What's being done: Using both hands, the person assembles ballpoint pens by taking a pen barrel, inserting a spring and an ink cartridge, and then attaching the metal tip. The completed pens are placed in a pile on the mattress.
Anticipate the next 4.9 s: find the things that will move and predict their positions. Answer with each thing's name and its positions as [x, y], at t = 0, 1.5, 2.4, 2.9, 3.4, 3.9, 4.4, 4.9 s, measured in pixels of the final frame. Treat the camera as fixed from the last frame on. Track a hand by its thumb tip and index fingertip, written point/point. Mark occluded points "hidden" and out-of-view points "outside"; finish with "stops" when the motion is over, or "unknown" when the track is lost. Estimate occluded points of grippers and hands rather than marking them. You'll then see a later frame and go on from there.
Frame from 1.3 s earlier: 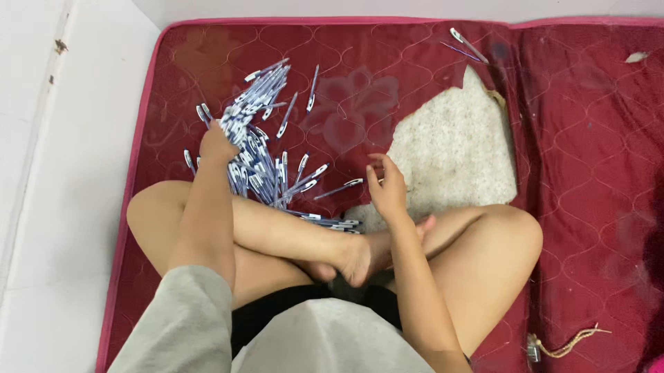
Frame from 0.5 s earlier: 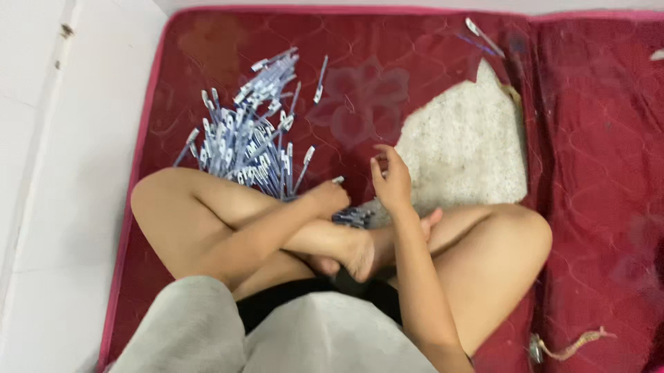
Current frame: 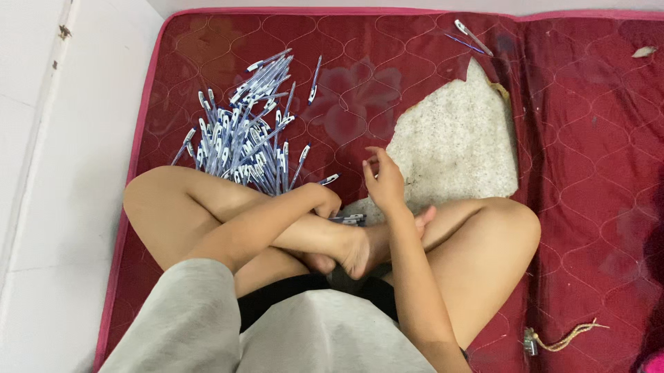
bunch of blue and white pens: [348, 219] [238, 114] [254, 99] [254, 99] hidden hidden hidden hidden
blue and white pen: [328, 180] [328, 180] [283, 119] [278, 127] hidden hidden hidden hidden
left hand: [320, 227]/[329, 223] [241, 148]/[232, 113] [274, 129]/[275, 129] [309, 198]/[318, 200] [285, 147]/[286, 154] [255, 179]/[251, 135] outside/[127, 272] outside
right hand: [366, 162]/[367, 149] [353, 173]/[355, 165] [350, 174]/[351, 167] [351, 179]/[352, 171] [353, 190]/[357, 180] [364, 263]/[379, 246] [356, 272]/[371, 254] [341, 289]/[349, 276]

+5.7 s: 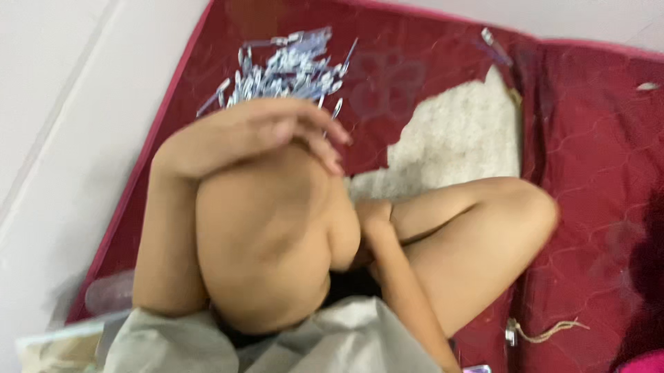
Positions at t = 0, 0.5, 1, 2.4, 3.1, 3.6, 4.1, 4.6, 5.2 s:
clear pen barrel with white clip: [336, 110] [336, 110] [338, 98] [358, 122] [395, 123] [390, 134] [413, 106] stops
thin blue ink cartridge: hidden hidden hidden hidden [353, 123] [355, 105] [367, 101] [382, 91] [382, 93]
left hand: [294, 128]/[343, 146] [253, 128]/[261, 116] [345, 118]/[333, 110] [355, 126]/[348, 139] [327, 130]/[324, 132] [332, 111]/[330, 113] [346, 123]/[344, 123] [344, 136]/[337, 136] [304, 140]/[304, 143]
right hand: [347, 194]/[359, 192] [337, 209]/[349, 205] [344, 184]/[348, 179] [361, 135]/[360, 136] [401, 141]/[398, 134] [395, 152]/[393, 149] [411, 138]/[429, 123] [370, 129]/[365, 107] [374, 131]/[375, 114]

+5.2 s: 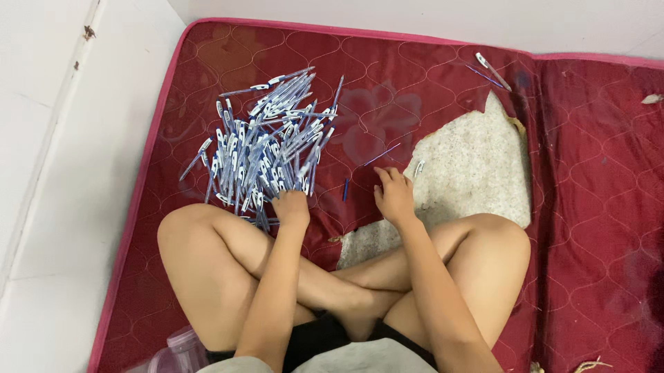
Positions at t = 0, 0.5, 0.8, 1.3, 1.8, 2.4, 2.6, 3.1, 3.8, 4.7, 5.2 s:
clear pen barrel with white clip: hidden hidden hidden [341, 193] [360, 200] [361, 197] [392, 192] [401, 192] [430, 178] stops
thin blue ink cartridge: hidden hidden hidden hidden hidden hidden [359, 190] [355, 189] [368, 150] [379, 157] [378, 147]
left hand: [299, 199]/[300, 201] [293, 209]/[290, 208] [281, 216]/[274, 217] [334, 221]/[325, 220] [346, 190]/[350, 192] [346, 188]/[345, 205] [330, 182]/[333, 199] [318, 185]/[320, 200] [349, 156]/[348, 170] [358, 169]/[352, 171] [357, 161]/[349, 158]
right hand: [374, 187]/[373, 168] [364, 201]/[363, 191] [362, 205]/[358, 195] [346, 201]/[336, 198] [365, 201]/[367, 205] [364, 202]/[364, 196] [396, 193]/[394, 189] [409, 192]/[406, 190] [423, 184]/[433, 184] [417, 191]/[434, 184] [415, 191]/[433, 184]

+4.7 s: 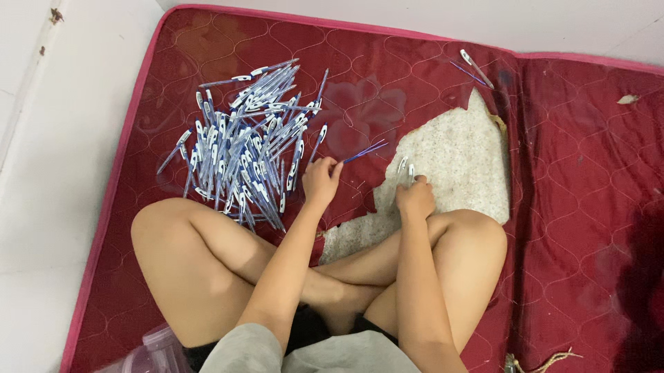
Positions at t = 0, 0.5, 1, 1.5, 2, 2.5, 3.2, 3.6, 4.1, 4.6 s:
clear pen barrel with white clip: [317, 144] [317, 144] [317, 144] [317, 144] [318, 146] [369, 180] [355, 195] [384, 185] [375, 188] [388, 180]
thin blue ink cartridge: hidden hidden hidden hidden hidden hidden hidden [362, 189] [353, 180] [345, 172]
left hand: [342, 163]/[336, 165] [341, 154]/[333, 152] [338, 175]/[333, 174] [333, 183]/[319, 178] [311, 164]/[302, 166] [348, 192]/[351, 188] [345, 186]/[345, 206] [309, 179]/[312, 188] [362, 185]/[358, 190] [348, 176]/[335, 179]
right hand: [401, 186]/[418, 179] [399, 186]/[416, 180] [399, 185]/[417, 179] [398, 185]/[416, 179] [397, 176]/[414, 165] [360, 188]/[371, 181] [360, 200]/[359, 195] [387, 190]/[387, 182] [378, 193]/[376, 188] [392, 180]/[390, 183]

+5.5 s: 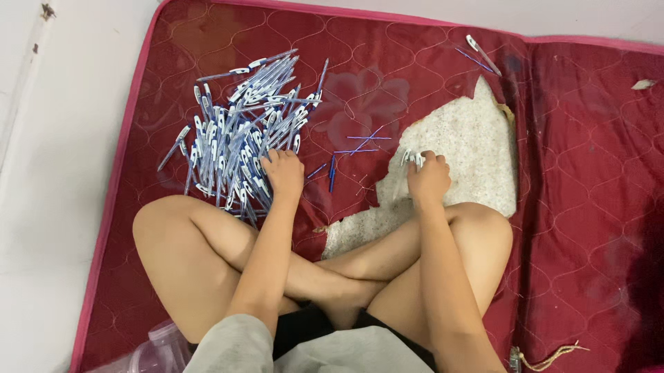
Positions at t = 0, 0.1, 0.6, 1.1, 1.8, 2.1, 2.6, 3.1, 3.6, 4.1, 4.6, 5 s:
clear pen barrel with white clip: [296, 145] [297, 145] [369, 173] [359, 186] [382, 181] [380, 182] [380, 183] [424, 163] [425, 165] [422, 170] stops
clear pen barrel with white clip: hidden hidden hidden hidden hidden hidden hidden hidden hidden [358, 182] [364, 173] [391, 167]
thin blue ink cartridge: hidden hidden hidden hidden [364, 182] [355, 186] [357, 185] [367, 139] [350, 131] stops
left hand: [293, 154]/[289, 156] [290, 153]/[288, 157] [359, 188]/[353, 191] [344, 181]/[347, 187] [310, 173]/[314, 182] [330, 175]/[311, 180] [349, 186]/[348, 186] [365, 148]/[365, 130] [297, 167]/[281, 164] [349, 191]/[341, 185] [341, 181]/[332, 195] [325, 173]/[323, 185]
right hand: [413, 163]/[425, 156] [407, 163]/[415, 156] [363, 169]/[359, 168] [361, 186]/[356, 186] [387, 184]/[383, 178] [385, 184]/[380, 179] [388, 182]/[382, 182] [420, 165]/[425, 158] [423, 168]/[436, 166] [351, 183]/[353, 183] [378, 164]/[377, 172] [417, 163]/[411, 161]

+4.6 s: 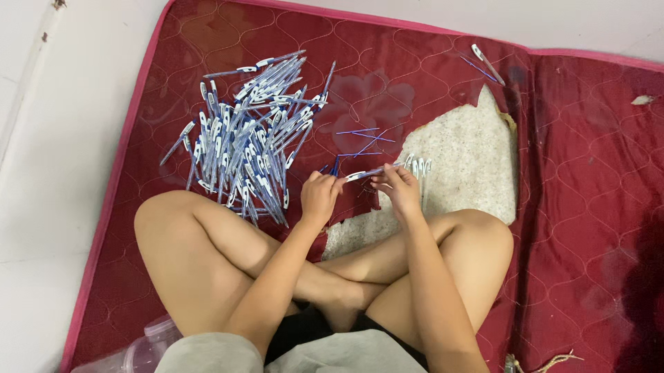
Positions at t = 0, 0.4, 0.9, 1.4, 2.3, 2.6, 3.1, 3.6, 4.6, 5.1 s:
clear pen barrel with white clip: [370, 173] [396, 168] [380, 173] [388, 174] [428, 163] [436, 171] [430, 167] [426, 171] [426, 171] hidden
clear pen barrel with white clip: hidden hidden hidden hidden hidden hidden hidden hidden [382, 174] [408, 164]
thin blue ink cartridge: hidden hidden hidden [360, 183] [338, 177] [356, 137] stops
short dark blue pen plunger: hidden [342, 172] [321, 175] [321, 175] [321, 175] [321, 175] [321, 175] [321, 175] [321, 175] hidden
left hand: [347, 180]/[337, 193] [332, 171]/[329, 183] [354, 178]/[358, 170] [354, 187]/[356, 184] [323, 178]/[323, 176] [347, 146]/[337, 126] [295, 166]/[280, 158] [284, 155]/[274, 157] [357, 178]/[352, 192] [322, 167]/[326, 182]
right hand: [385, 164]/[383, 172] [422, 166]/[416, 163] [402, 162]/[396, 157] [413, 165]/[409, 157] [422, 158]/[423, 153] [431, 168]/[440, 163] [420, 171]/[439, 162] [405, 180]/[407, 176] [371, 173]/[372, 167] [414, 158]/[418, 149]

